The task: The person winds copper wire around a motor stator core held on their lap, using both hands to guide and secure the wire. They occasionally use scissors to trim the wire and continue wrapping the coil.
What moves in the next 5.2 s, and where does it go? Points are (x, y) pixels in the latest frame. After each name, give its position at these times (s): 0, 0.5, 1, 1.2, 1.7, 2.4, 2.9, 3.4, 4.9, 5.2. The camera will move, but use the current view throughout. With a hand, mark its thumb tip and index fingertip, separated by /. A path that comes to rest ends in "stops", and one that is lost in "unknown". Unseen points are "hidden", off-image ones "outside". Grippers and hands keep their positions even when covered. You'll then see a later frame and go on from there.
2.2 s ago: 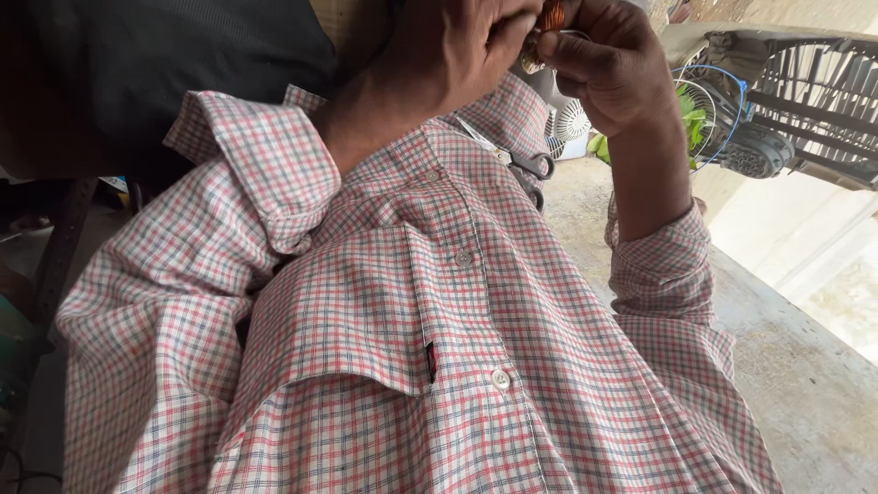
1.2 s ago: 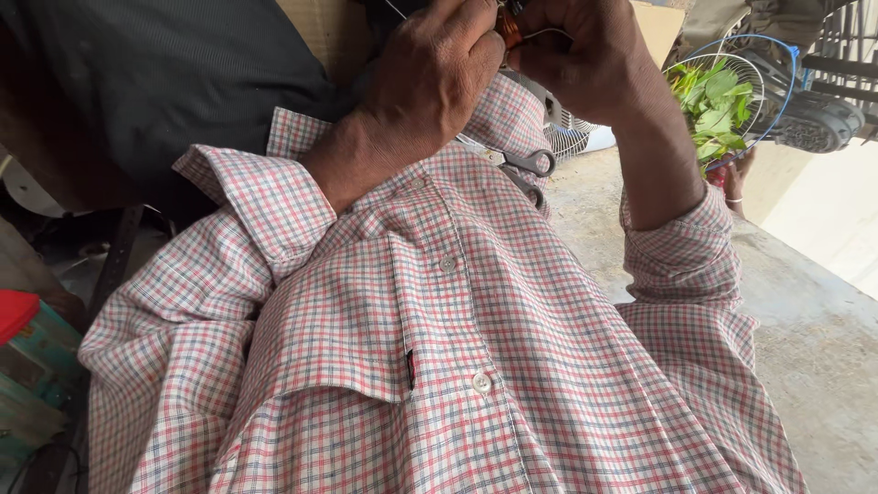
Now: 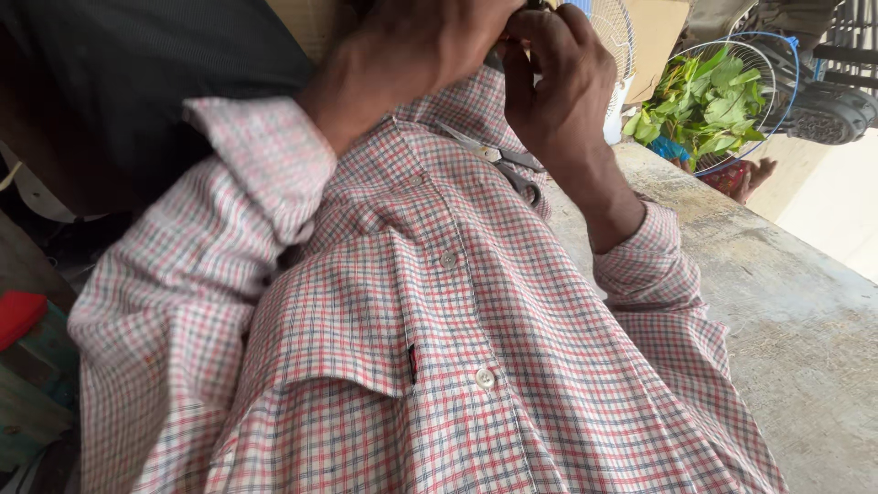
copper-wound motor stator: (516, 14) (508, 14) (519, 16) outside (536, 4) outside outside (559, 1) (507, 3) (508, 10)
long white string: hidden (539, 19) (541, 23) (557, 10) (552, 16) (518, 9) (529, 28) (529, 40) (507, 63) (505, 69)
left hand: (499, 13)/outside (493, 27)/(495, 21) (507, 26)/(492, 37) (520, 16)/(517, 15) (522, 23)/(515, 5) (508, 14)/(503, 9) (522, 36)/(516, 32) (539, 30)/outside (507, 51)/(514, 44) (509, 77)/(510, 64)
right hand: (510, 41)/(515, 32) (511, 35)/(523, 30) (525, 41)/(518, 34) (536, 38)/(530, 25) (541, 37)/(541, 29) outside (528, 56)/(535, 35) (528, 52)/(525, 40) (507, 77)/(510, 68) (510, 77)/(505, 73)

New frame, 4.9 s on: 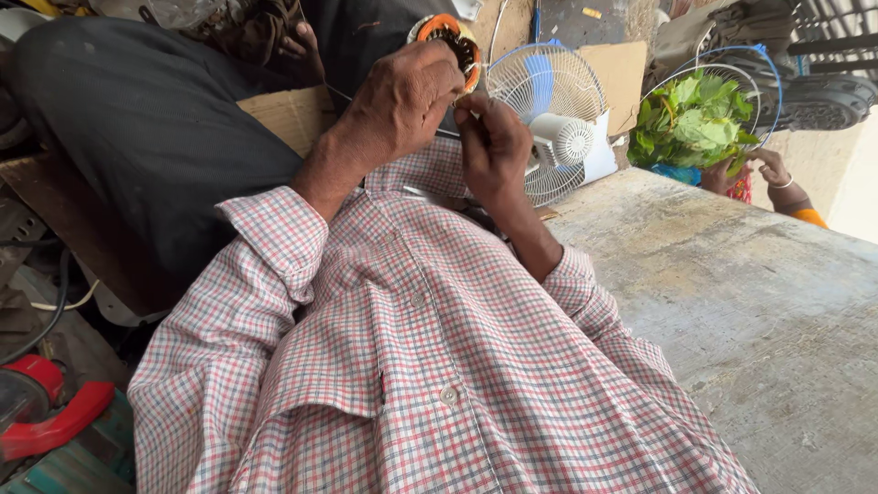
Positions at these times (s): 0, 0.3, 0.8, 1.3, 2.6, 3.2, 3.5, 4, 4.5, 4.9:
copper-wound motor stator: (444, 54) (445, 57) (445, 73) (461, 67) (469, 70) (458, 79) (454, 81) (425, 99) stops
long white string: (458, 99) (457, 104) (446, 119) (469, 115) (489, 115) (469, 116) (467, 118) (434, 130) (435, 146) (438, 135)
left hand: (454, 89)/(457, 82) (459, 107)/(457, 97) (446, 71)/(442, 64) (460, 102)/(469, 96) (460, 102)/(455, 94) (462, 127)/(465, 100) (461, 122)/(464, 113) (428, 122)/(424, 125) (429, 122)/(428, 123) (435, 139)/(433, 136)
right hand: (464, 111)/(464, 103) (466, 111)/(462, 109) (449, 147)/(446, 137) (466, 131)/(468, 123) (499, 135)/(505, 137) (467, 126)/(484, 104) (466, 128)/(476, 116) (444, 139)/(446, 127) (441, 157)/(443, 143) (447, 133)/(438, 132)

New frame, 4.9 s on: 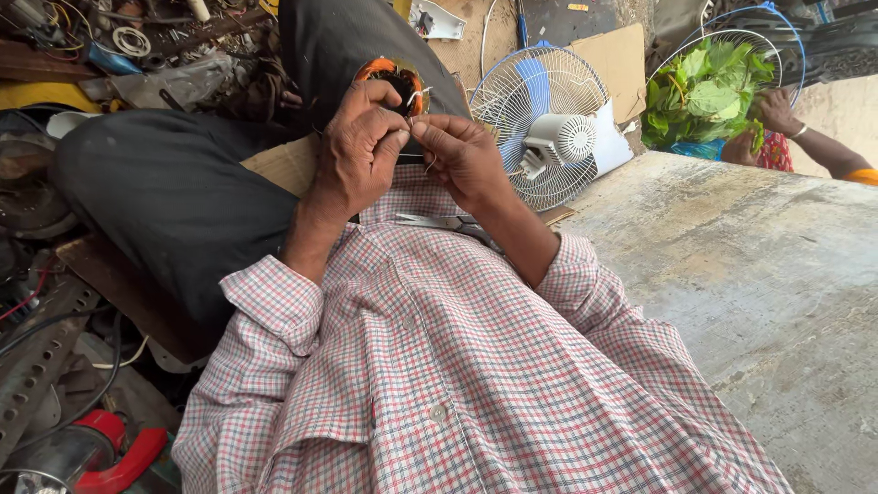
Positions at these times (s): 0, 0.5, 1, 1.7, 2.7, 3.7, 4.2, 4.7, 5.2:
copper-wound motor stator: (390, 93) (390, 81) (386, 72) (382, 72) (381, 62) (381, 59) (381, 64) (385, 66) (397, 75)
black-handled scissors: (450, 222) (450, 222) (450, 222) (450, 222) (450, 222) (455, 207) (469, 212) (470, 122) (435, 118)
long white string: (410, 129) (413, 115) (418, 111) (410, 110) (404, 100) (427, 143) (415, 139) (423, 142) (430, 157)
left hand: (405, 132)/(401, 128) (407, 105)/(413, 77) (415, 102)/(417, 81) (407, 107)/(405, 76) (394, 80)/(392, 72) (402, 120)/(386, 128) (384, 123)/(381, 115) (394, 122)/(388, 123) (409, 137)/(403, 132)
right hand: (422, 127)/(414, 128) (418, 121)/(415, 112) (426, 113)/(432, 104) (425, 111)/(418, 114) (422, 118)/(425, 117) (465, 233)/(451, 209) (495, 233)/(470, 197) (505, 135)/(486, 98) (462, 142)/(441, 101)

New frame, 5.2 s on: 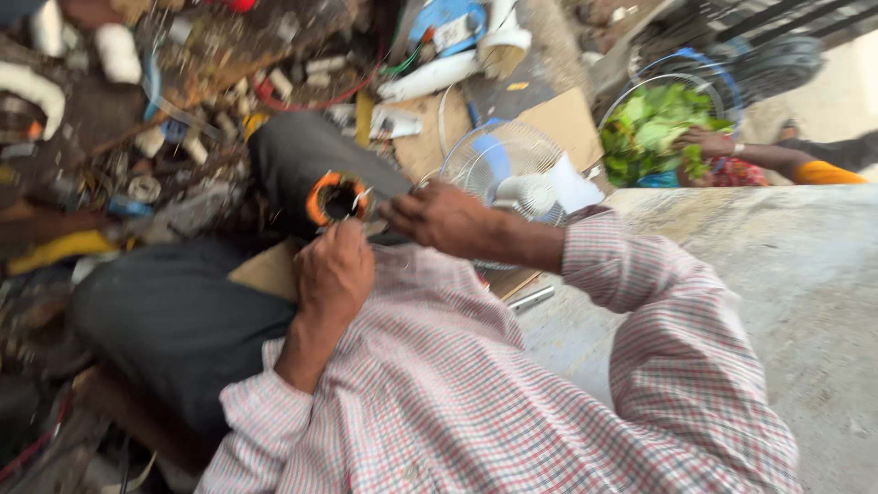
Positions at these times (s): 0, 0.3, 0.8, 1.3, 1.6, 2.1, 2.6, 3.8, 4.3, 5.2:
copper-wound motor stator: (338, 200) (343, 212) (341, 214) (327, 213) (327, 213) (311, 211) (320, 210) (337, 219) (341, 223) (340, 198)
black-handled scissors: (381, 220) (377, 224) (363, 228) (347, 222) (379, 214) (414, 287) stops
long white string: (377, 252) (381, 256) (349, 257) (314, 258) (326, 257) (347, 256) stops
short white string offcut: hidden hidden hidden hidden (397, 290) (376, 288) stops
left hand: (363, 239)/(356, 236) (357, 239)/(354, 247) (369, 238)/(366, 244) (399, 250)/(396, 250) (378, 305)/(371, 304) (341, 238)/(323, 221) (336, 236)/(328, 235) (281, 225)/(264, 205) (333, 244)/(336, 225) (328, 218)/(321, 222)
right hand: (406, 234)/(383, 206) (394, 244)/(374, 216) (413, 272)/(374, 215) (391, 246)/(354, 203) (412, 259)/(386, 200) (404, 278)/(398, 276) (357, 210)/(341, 211) (321, 205)/(306, 193) (339, 213)/(316, 200) (350, 222)/(339, 209)

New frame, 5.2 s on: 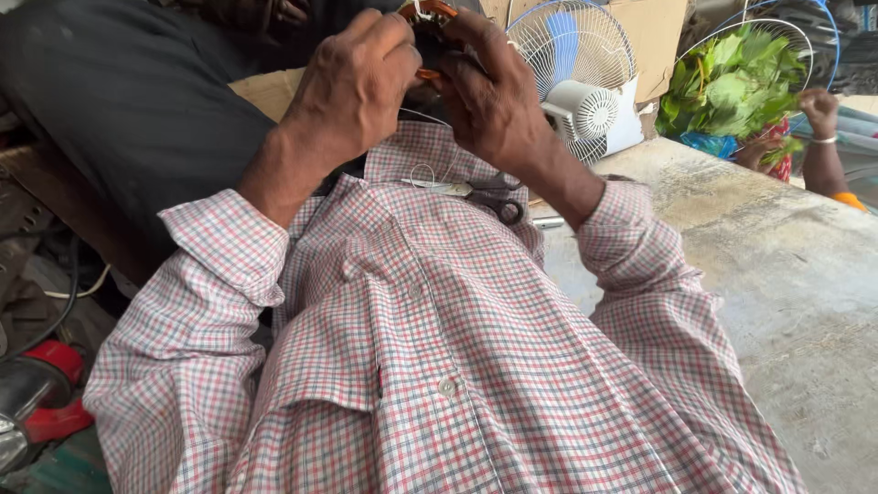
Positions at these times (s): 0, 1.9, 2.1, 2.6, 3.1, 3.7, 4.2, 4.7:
long white string: (423, 115) (397, 86) (384, 76) (354, 72) (393, 91) (440, 150) (409, 187) (403, 62)
left hand: (418, 65)/(405, 68) (354, 49)/(347, 35) (364, 91)/(358, 81) (419, 116)/(409, 129) (319, 109)/(330, 110) (393, 131)/(393, 141) (360, 177)/(362, 171) (290, 52)/(289, 45)
right hand: (439, 82)/(435, 58) (726, 401)/(865, 417) (528, 173)/(530, 145) (461, 128)/(474, 110) (442, 122)/(440, 99) (512, 167)/(517, 164) (530, 203)/(531, 195) (553, 175)/(540, 171)

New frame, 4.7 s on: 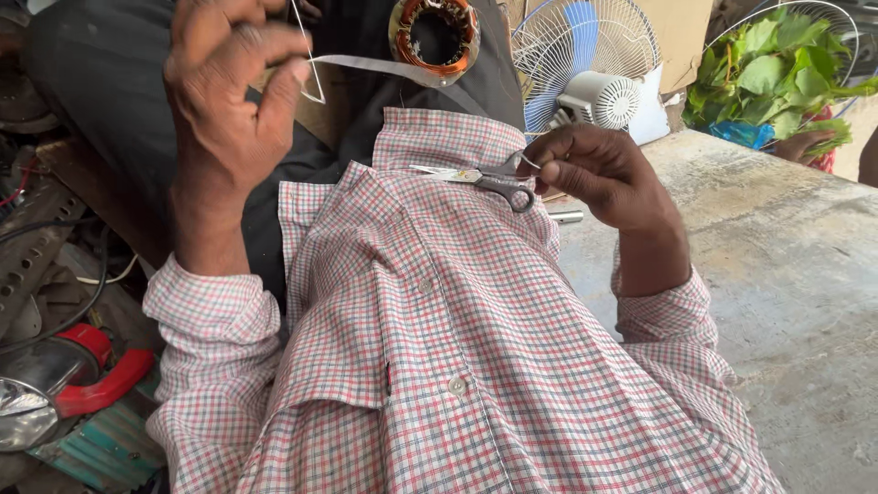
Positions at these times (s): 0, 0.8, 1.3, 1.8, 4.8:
copper-wound motor stator: (434, 37) (434, 37) (434, 37) (434, 37) (457, 65)
long white string: (398, 69) (527, 94) (428, 33) (457, 58) hidden
left hand: (291, 62)/(290, 56) (390, 167)/(393, 157) (383, 183)/(381, 192) (429, 149)/(421, 143) (430, 67)/(429, 62)
right hand: (548, 175)/(537, 171) (621, 33)/(605, 52) (564, 91)/(556, 99) (477, 87)/(472, 43) (485, 47)/(483, 55)

